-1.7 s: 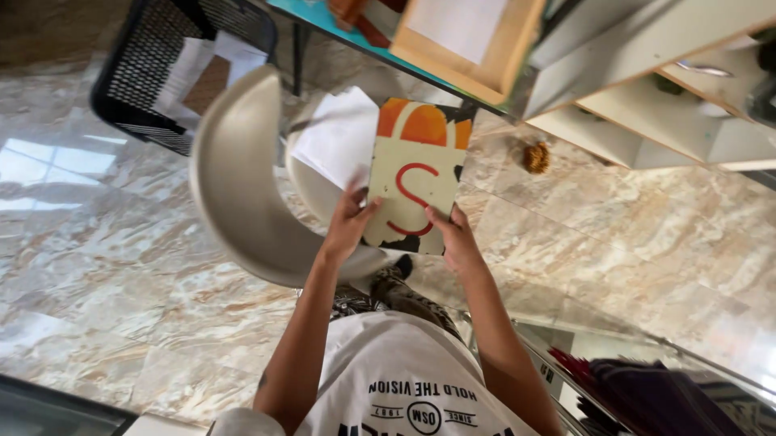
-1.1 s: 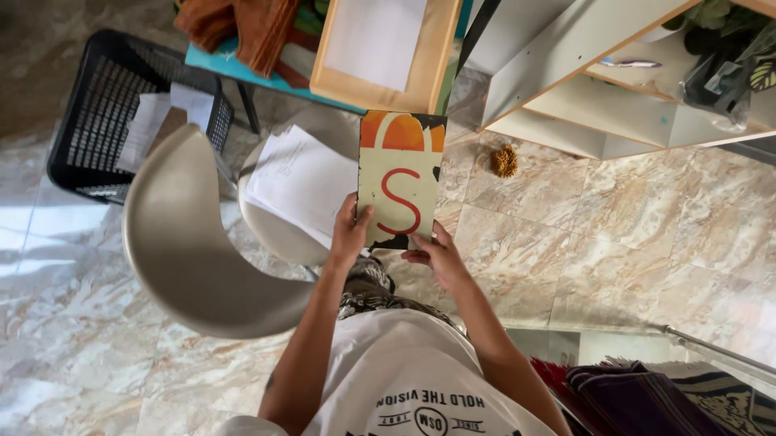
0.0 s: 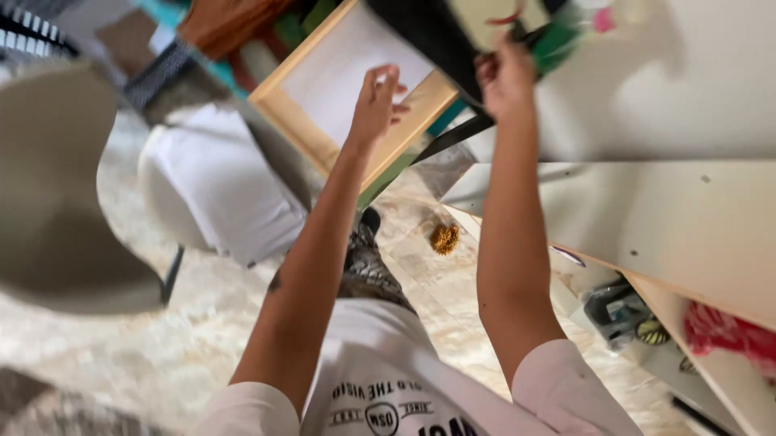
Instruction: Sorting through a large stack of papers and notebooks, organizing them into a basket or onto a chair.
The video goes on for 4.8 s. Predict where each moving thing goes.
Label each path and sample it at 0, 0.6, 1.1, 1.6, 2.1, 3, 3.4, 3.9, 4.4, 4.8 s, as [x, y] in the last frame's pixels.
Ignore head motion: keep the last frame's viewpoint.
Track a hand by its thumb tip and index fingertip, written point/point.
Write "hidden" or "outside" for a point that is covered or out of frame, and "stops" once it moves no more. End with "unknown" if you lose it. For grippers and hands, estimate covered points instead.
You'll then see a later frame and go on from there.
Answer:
handwritten spiral notebook pages: [230, 184] [230, 184] [220, 132] [226, 138] [215, 142] [63, 187] outside outside outside outside
left hand: [391, 67]/[389, 64] [243, 200]/[248, 200] [223, 175]/[220, 172] [224, 175]/[221, 178] [224, 174]/[241, 179] [23, 198]/[29, 187] outside outside outside outside
right hand: [504, 30]/[502, 37] [283, 171]/[283, 168] [264, 161]/[283, 152] [274, 170]/[272, 177] [258, 196]/[257, 193] [95, 185]/[99, 171] outside outside outside/[11, 55] outside

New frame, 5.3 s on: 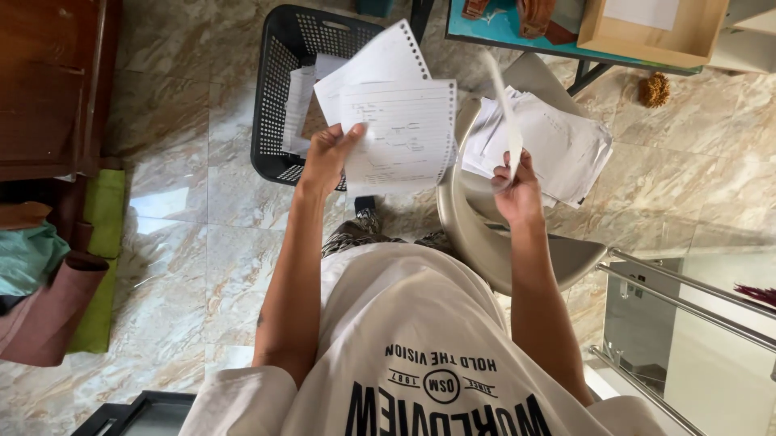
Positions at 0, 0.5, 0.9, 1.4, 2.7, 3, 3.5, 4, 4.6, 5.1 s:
handwritten spiral notebook pages: [394, 131] [397, 140] [366, 181] [352, 157] [290, 62] stops
creased sheet with handwritten list: [552, 145] [552, 145] [552, 145] [552, 145] [552, 145] [519, 133] [534, 126] [516, 157] [470, 160] [493, 145]
left hand: [360, 129]/[368, 128] [340, 129]/[341, 119] [324, 169]/[279, 156] [296, 168]/[277, 161] [482, 146]/[472, 131] [481, 149]/[464, 128] [499, 143]/[489, 131] [474, 156]/[480, 161] [451, 164]/[471, 152] [433, 140]/[437, 120]
right hand: [517, 158]/[519, 153] [423, 146]/[424, 143] [385, 162]/[393, 147] [346, 137]/[351, 123] [527, 173]/[528, 173] [520, 171]/[524, 173] [536, 172]/[537, 174] [484, 194]/[486, 186] [502, 185]/[506, 162] [539, 201]/[533, 194]

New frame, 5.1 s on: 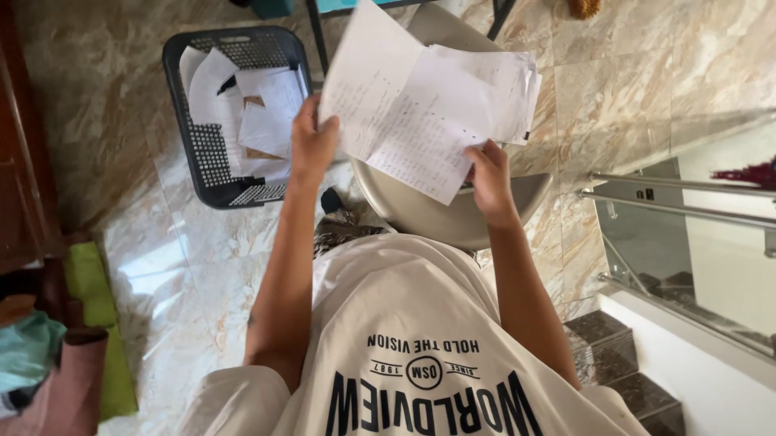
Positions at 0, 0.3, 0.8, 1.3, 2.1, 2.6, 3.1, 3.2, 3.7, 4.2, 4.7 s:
creased sheet with handwritten list: [406, 107] [402, 111] [362, 113] [317, 148] [290, 149] [268, 143] stops
large lined sheets with sparse writing: [503, 87] [503, 87] [503, 87] [503, 87] [503, 87] [503, 87] [503, 87] [503, 87] [438, 138] [449, 137] [425, 157]
left hand: [334, 123]/[330, 100] [322, 121]/[319, 110] [335, 149]/[329, 136] [268, 173]/[277, 170] [227, 222]/[228, 219] [232, 190]/[233, 186] [370, 108]/[376, 103] [411, 121]/[414, 119] [449, 164]/[448, 132] [456, 136]/[461, 133] [451, 134]/[444, 127]
right hand: [467, 150]/[462, 145] [471, 157]/[465, 152] [425, 156]/[422, 147] [376, 150]/[371, 149] [278, 144]/[276, 145] [266, 140]/[275, 145] [426, 127]/[416, 125] [465, 138]/[459, 137] [493, 152]/[507, 149] [497, 136]/[495, 134] [449, 167]/[463, 106]

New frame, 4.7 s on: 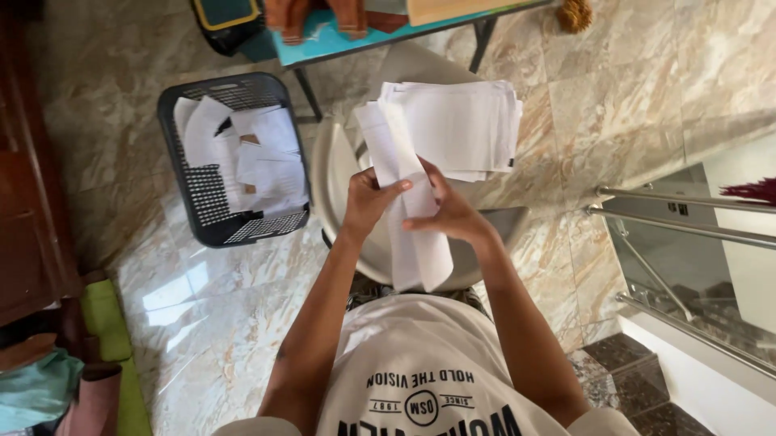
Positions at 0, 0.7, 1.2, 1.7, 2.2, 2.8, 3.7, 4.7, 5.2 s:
large lined sheets with sparse writing: [406, 194] [320, 190] [347, 174] [340, 171] [327, 189] [283, 212] [269, 171] stops
white sheet with drawn lines: [455, 125] [455, 125] [455, 125] [455, 125] [455, 125] [455, 125] [455, 125] [436, 147] [441, 141]
left hand: [407, 186]/[402, 178] [265, 220]/[267, 205] [288, 234]/[266, 214] [238, 227]/[230, 215] [297, 264]/[255, 224] [235, 274]/[217, 250] [400, 188]/[395, 174] [389, 177]/[381, 175] [402, 171]/[399, 171]
right hand: [403, 223]/[416, 158] [334, 207]/[327, 188] [357, 188]/[346, 188] [341, 183]/[333, 187] [284, 205]/[283, 209] [276, 245]/[276, 245] [477, 206]/[477, 204] [486, 183]/[488, 184] [493, 174]/[507, 171]

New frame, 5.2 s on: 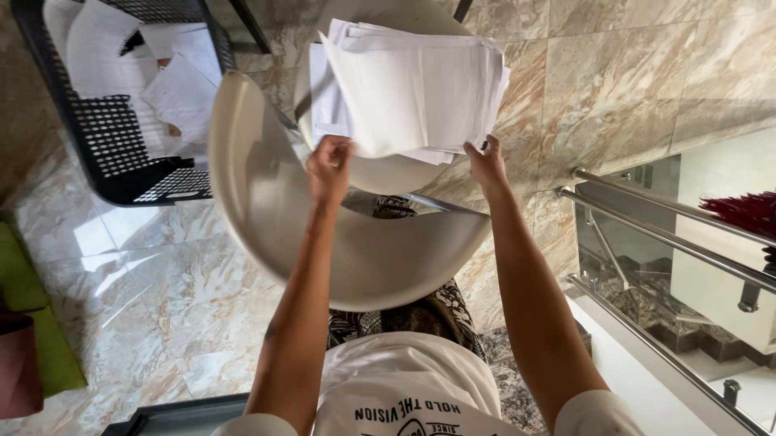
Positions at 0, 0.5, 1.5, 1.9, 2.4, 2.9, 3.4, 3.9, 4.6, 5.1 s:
white sheet with drawn lines: [406, 97] [392, 179] [228, 157] [208, 169] [186, 113] stops
white printed form: hidden hidden [424, 85] [424, 85] [424, 85] [424, 85] [416, 99] [433, 111] [391, 124] [344, 107]
left hand: [352, 145]/[349, 143] [345, 278]/[365, 269] [194, 276]/[138, 257] [201, 244]/[200, 233] [160, 213]/[149, 207] [262, 190]/[261, 177] [367, 152]/[346, 143] [395, 163]/[395, 159] [405, 206]/[384, 177] [323, 234]/[319, 213]
right hand: [467, 147]/[485, 141] [449, 159]/[450, 152] [161, 223]/[163, 214] [198, 228]/[201, 230] [161, 209]/[171, 184] [359, 181]/[351, 176] [477, 159]/[468, 161] [460, 189]/[463, 171] [427, 214]/[431, 206] [367, 203]/[367, 197]

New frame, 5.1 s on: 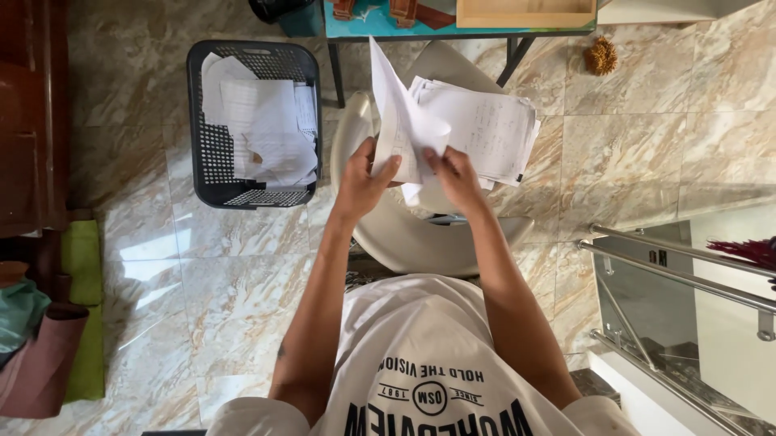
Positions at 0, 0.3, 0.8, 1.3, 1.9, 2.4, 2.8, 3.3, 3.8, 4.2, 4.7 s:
white printed form: [406, 119] [418, 135] [311, 162] [328, 210] [285, 176] [251, 130] stops
lined sheet with handwritten notes: [479, 131] [479, 131] [479, 131] [479, 131] [479, 131] [479, 131] [479, 131] [479, 131] [441, 161] [431, 151] [424, 168]
left hand: [399, 159]/[395, 152] [342, 133]/[328, 118] [308, 186]/[324, 170] [262, 236]/[260, 226] [208, 250]/[186, 245] [251, 208]/[245, 199] [392, 168]/[393, 164] [404, 168]/[378, 158] [394, 169]/[386, 164] [386, 158]/[383, 157] [382, 180]/[382, 171]
right hand: [423, 161]/[421, 165] [451, 132]/[442, 134] [361, 183]/[318, 150] [274, 173]/[283, 175] [247, 181]/[266, 184] [270, 190]/[265, 195] [449, 174]/[444, 174] [478, 186]/[472, 188] [471, 191]/[462, 193] [461, 198]/[454, 199] [457, 198]/[448, 202]

